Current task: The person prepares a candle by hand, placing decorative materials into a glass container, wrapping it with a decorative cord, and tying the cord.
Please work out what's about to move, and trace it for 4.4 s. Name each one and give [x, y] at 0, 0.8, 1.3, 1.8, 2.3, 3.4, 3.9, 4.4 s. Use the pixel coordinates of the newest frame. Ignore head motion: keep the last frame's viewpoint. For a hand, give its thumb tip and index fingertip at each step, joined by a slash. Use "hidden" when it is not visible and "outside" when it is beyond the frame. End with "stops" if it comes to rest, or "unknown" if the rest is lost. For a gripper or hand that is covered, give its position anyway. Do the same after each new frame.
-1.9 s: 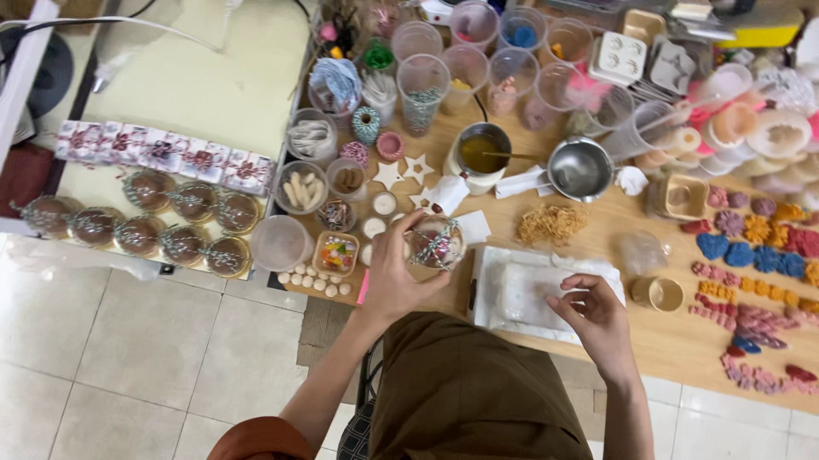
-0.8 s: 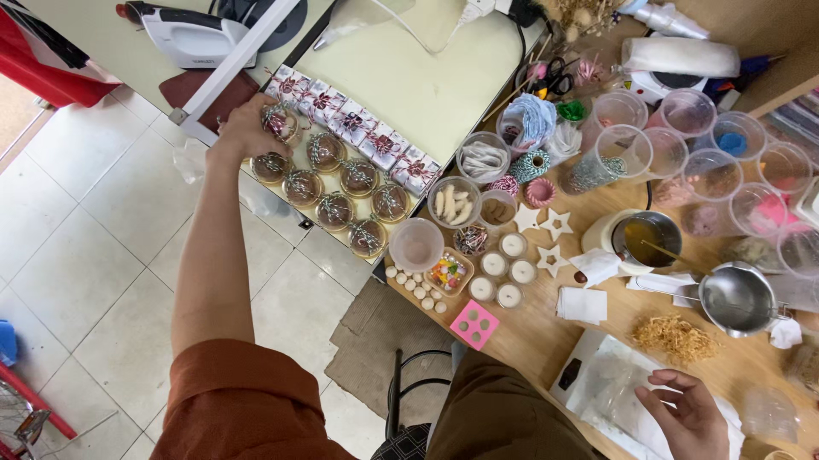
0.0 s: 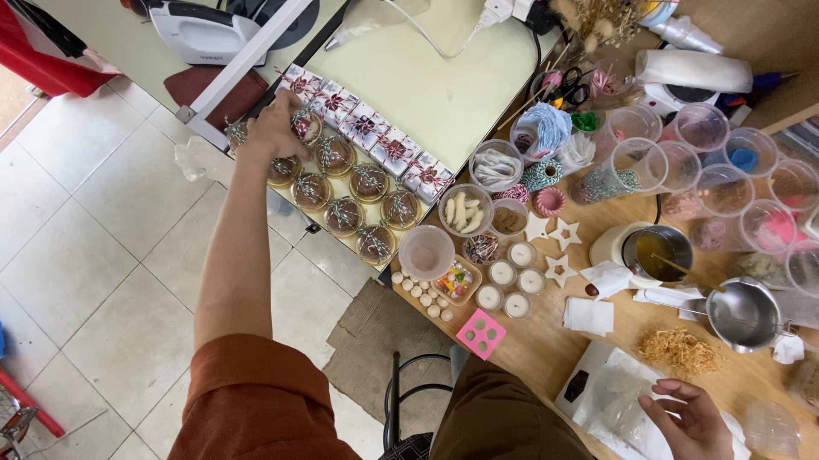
left hand: [306, 162]/[292, 106] [298, 100]/[294, 91] [296, 87]/[297, 80] [443, 134]/[443, 103] outside/[723, 452] [699, 447]/[710, 439] [695, 449]/[704, 439] [682, 439]/[693, 424]
right hand: [647, 406]/[662, 388] [659, 414]/[668, 401] [657, 413]/[663, 399] [657, 403]/[662, 394] outside outside outside outside

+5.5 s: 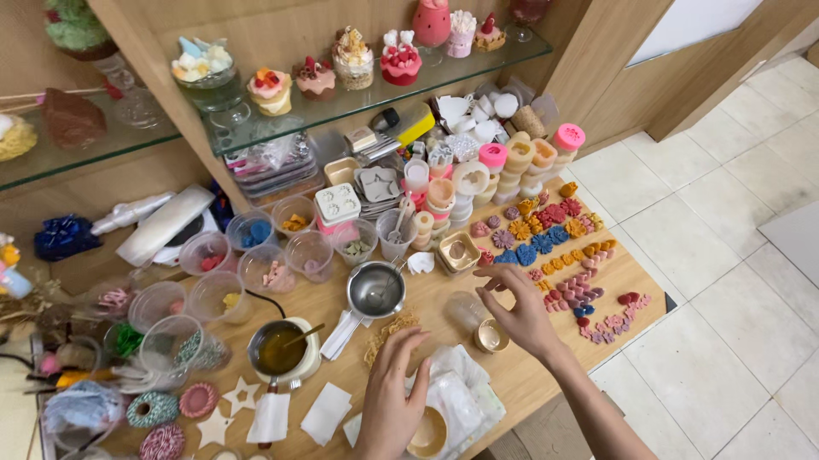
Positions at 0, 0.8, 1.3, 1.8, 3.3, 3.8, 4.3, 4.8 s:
round gold cup: [426, 432] [426, 432] [426, 432] [426, 432] [426, 432] [402, 442] [407, 446] outside
left hand: [426, 361]/[423, 333] [410, 323]/[415, 310] unknown
right hand: [479, 292]/[477, 274] [463, 134]/[460, 132] [455, 141]/[456, 136] [451, 176]/[446, 154] outside outside outside outside

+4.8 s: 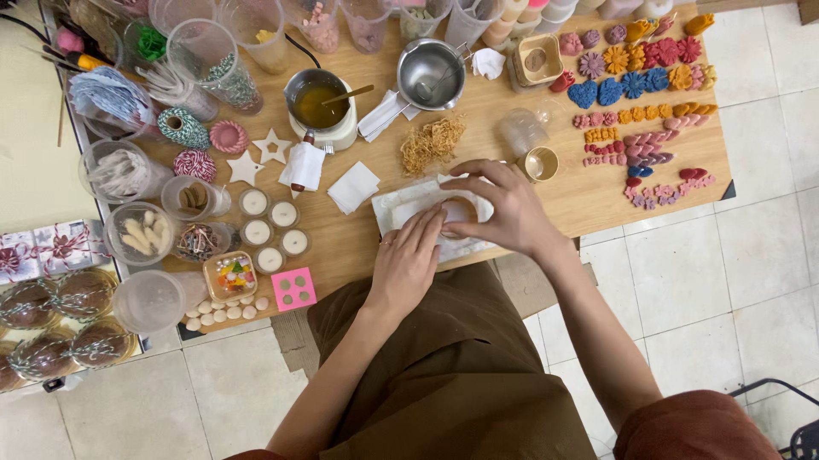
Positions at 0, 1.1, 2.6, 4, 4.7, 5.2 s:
clump of tan shredded paper: [431, 143] [433, 105] hidden hidden hidden [474, 222]
left hand: [437, 250]/[441, 214] [401, 187]/[378, 155] [450, 165]/[504, 162] [473, 170]/[521, 152] [479, 174]/[528, 156] [476, 175]/[511, 162]
right hand: [448, 225]/[447, 188] [437, 107]/[426, 87] [484, 170]/[460, 146] [465, 211]/[466, 158] [479, 211]/[472, 162] [517, 217]/[495, 152]

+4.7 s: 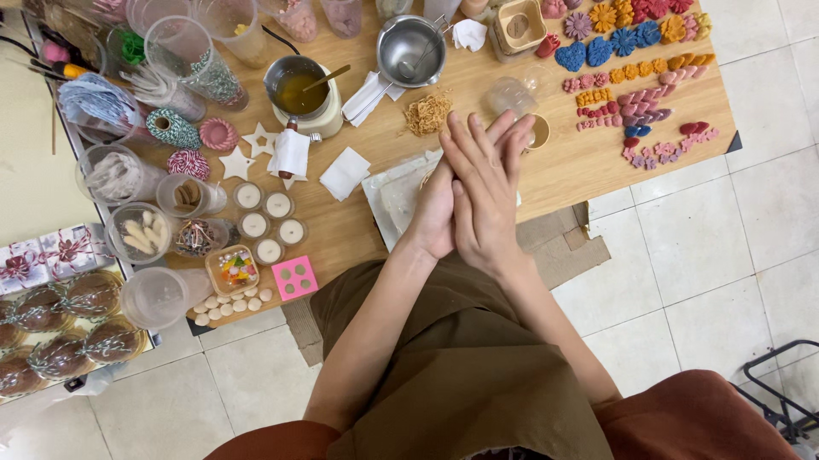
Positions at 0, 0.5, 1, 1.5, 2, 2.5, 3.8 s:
clump of tan shredded paper: hidden [464, 194] [442, 191] [446, 175] [453, 179] [441, 189] [446, 188]
left hand: [460, 141]/[509, 120] [460, 145]/[496, 131] [427, 134]/[473, 120] [449, 184]/[449, 176] [427, 176]/[414, 160] [423, 196]/[421, 182] [441, 225]/[441, 201]
right hand: [459, 175]/[450, 128] [492, 173]/[469, 113] [455, 198]/[455, 176] [465, 187]/[460, 165] [470, 183]/[473, 173] [450, 189]/[457, 179] [461, 193]/[461, 176]

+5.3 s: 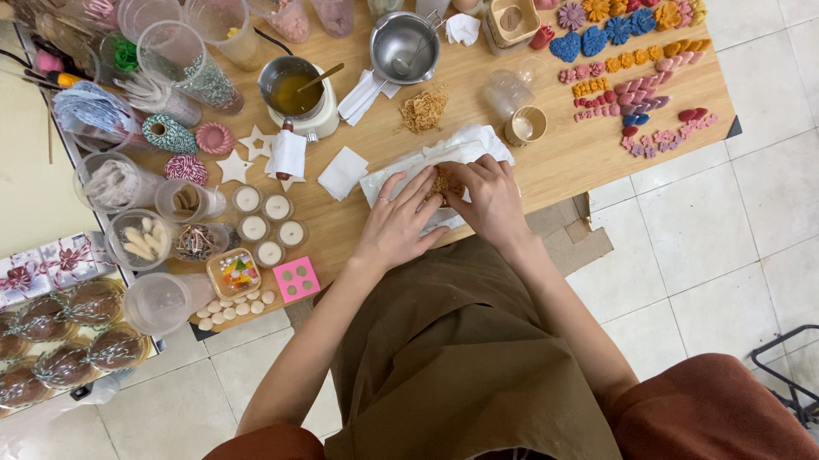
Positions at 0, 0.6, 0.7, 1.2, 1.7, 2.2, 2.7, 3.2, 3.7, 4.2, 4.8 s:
left hand: [445, 228]/[436, 198] [443, 229]/[438, 203] [441, 240]/[445, 212] [447, 233]/[437, 192] [443, 227]/[439, 194] [441, 229]/[435, 194] [470, 222]/[454, 191] [571, 190]/[561, 143] [565, 166]/[555, 125] [524, 186]/[514, 167] [516, 177]/[510, 160]
right hand: [447, 194]/[444, 167] [466, 188]/[462, 161] [468, 193]/[466, 167] [453, 194]/[449, 177] [454, 203]/[451, 180] [445, 197]/[463, 155] [482, 175]/[489, 160] [603, 97]/[605, 91] outside [648, 4]/outside outside

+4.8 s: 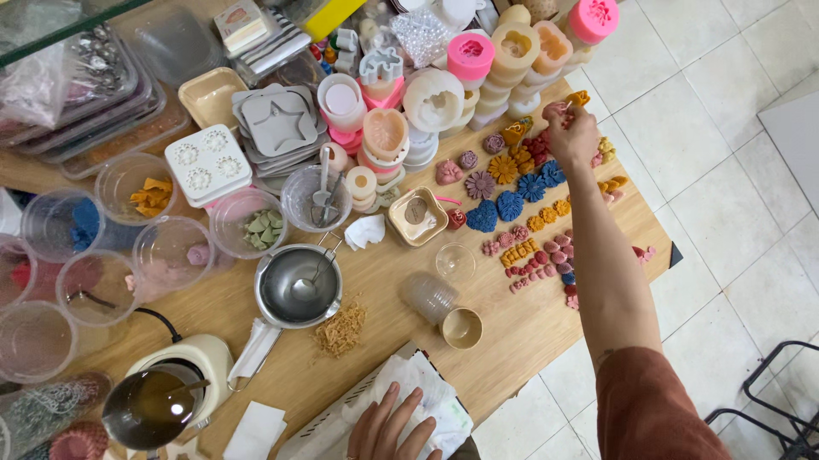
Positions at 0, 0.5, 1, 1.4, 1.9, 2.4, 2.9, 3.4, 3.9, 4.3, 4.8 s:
pink rosebud candle: [561, 112] [536, 267] outside outside outside outside outside outside stops
left hand: [438, 443]/[426, 420] outside outside outside outside outside outside outside outside outside outside
right hand: [550, 111]/[560, 113] [550, 280]/[546, 292] outside outside outside outside outside outside outside [399, 227]/[407, 214] [398, 225]/[400, 207]

